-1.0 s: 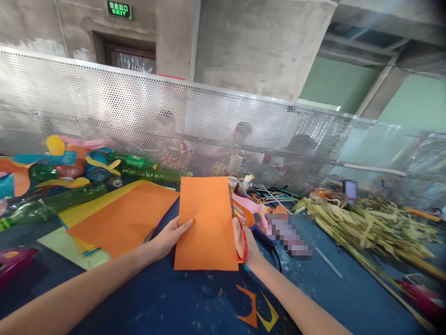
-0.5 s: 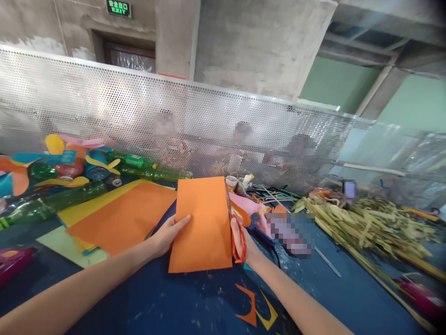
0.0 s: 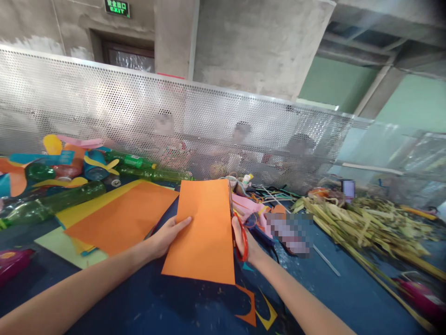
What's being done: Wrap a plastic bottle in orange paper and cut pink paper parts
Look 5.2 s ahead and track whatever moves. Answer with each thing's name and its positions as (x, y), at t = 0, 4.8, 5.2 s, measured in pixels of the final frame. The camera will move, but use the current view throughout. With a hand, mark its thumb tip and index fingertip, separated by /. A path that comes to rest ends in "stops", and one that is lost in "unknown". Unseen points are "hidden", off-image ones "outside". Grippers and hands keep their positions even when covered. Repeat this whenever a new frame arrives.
large orange paper sheet: (202, 231) (182, 255) (181, 258)
red-handled scissors: (237, 226) hidden (226, 241)
left hand: (192, 219)/(197, 217) (202, 206)/(214, 195) (202, 214)/(219, 190)

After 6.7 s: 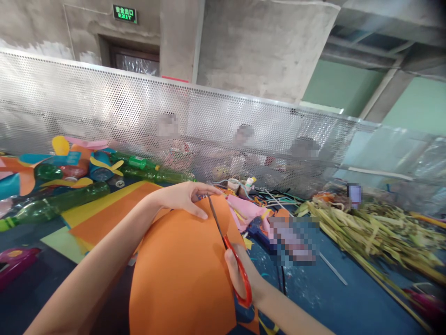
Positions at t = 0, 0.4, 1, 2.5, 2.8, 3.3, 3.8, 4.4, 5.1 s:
large orange paper sheet: (183, 268) (183, 266) (185, 265) (171, 246) (171, 246) (172, 251) (172, 251) (189, 237) (215, 221)
red-handled scissors: (229, 248) (227, 246) (240, 224) hidden (230, 250) stops
narrow orange paper strip: hidden hidden (228, 225) (209, 230) (215, 213) (231, 218) (230, 209) (235, 236) (235, 236)
left hand: (208, 219)/(228, 195) (206, 219)/(224, 195) (186, 211)/(199, 200) (194, 192)/(196, 187) (191, 187)/(195, 183) (175, 223)/(185, 220) (176, 222)/(184, 218) (186, 209)/(184, 208) (201, 189)/(200, 191)
right hand: (224, 251)/(223, 265) (222, 251)/(218, 262) (236, 221)/(231, 232) (213, 243)/(215, 225) (228, 229)/(222, 222) (231, 227)/(233, 221) (236, 225)/(236, 225) (234, 222)/(228, 213) unknown

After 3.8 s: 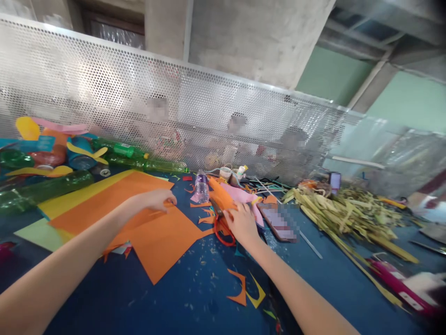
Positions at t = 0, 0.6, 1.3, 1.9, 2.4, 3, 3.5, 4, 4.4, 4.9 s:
large orange paper sheet: (164, 238) (180, 224) (206, 207) (227, 194) (228, 199) (220, 200) (198, 190) (208, 182) (204, 185) (210, 204)
narrow orange paper strip: (222, 196) (227, 222) (227, 222) (227, 222) (227, 222) (227, 222) (227, 222) hidden hidden hidden
clear plastic bottle with purple label: (201, 188) (201, 188) (201, 188) (201, 209) (192, 194) (190, 194) (187, 179) (213, 193) (208, 201) (215, 205)
left hand: (167, 210)/(176, 206) (177, 197)/(175, 196) (193, 177)/(192, 179) (202, 202)/(194, 184) (196, 208)/(193, 186) (194, 206)/(188, 185) (187, 196)/(177, 174) (207, 236)/(210, 207) (206, 233)/(202, 197) (196, 204)/(187, 176)
right hand: (227, 211)/(227, 211) (225, 208)/(220, 200) unknown

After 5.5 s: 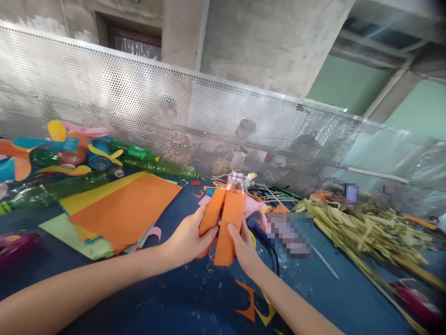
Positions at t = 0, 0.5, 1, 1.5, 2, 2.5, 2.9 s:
large orange paper sheet: (225, 224) (226, 227) (231, 224) (233, 219) (236, 218) (233, 220) (230, 223)
left hand: (214, 227)/(218, 209) (214, 235)/(220, 217) (219, 243)/(228, 233) (229, 252)/(240, 226) (230, 262)/(227, 214) (228, 257)/(226, 216) (229, 261)/(223, 213)
right hand: (228, 223)/(227, 210) (222, 224)/(232, 211) (226, 226)/(230, 215) (238, 215)/(232, 207) unknown

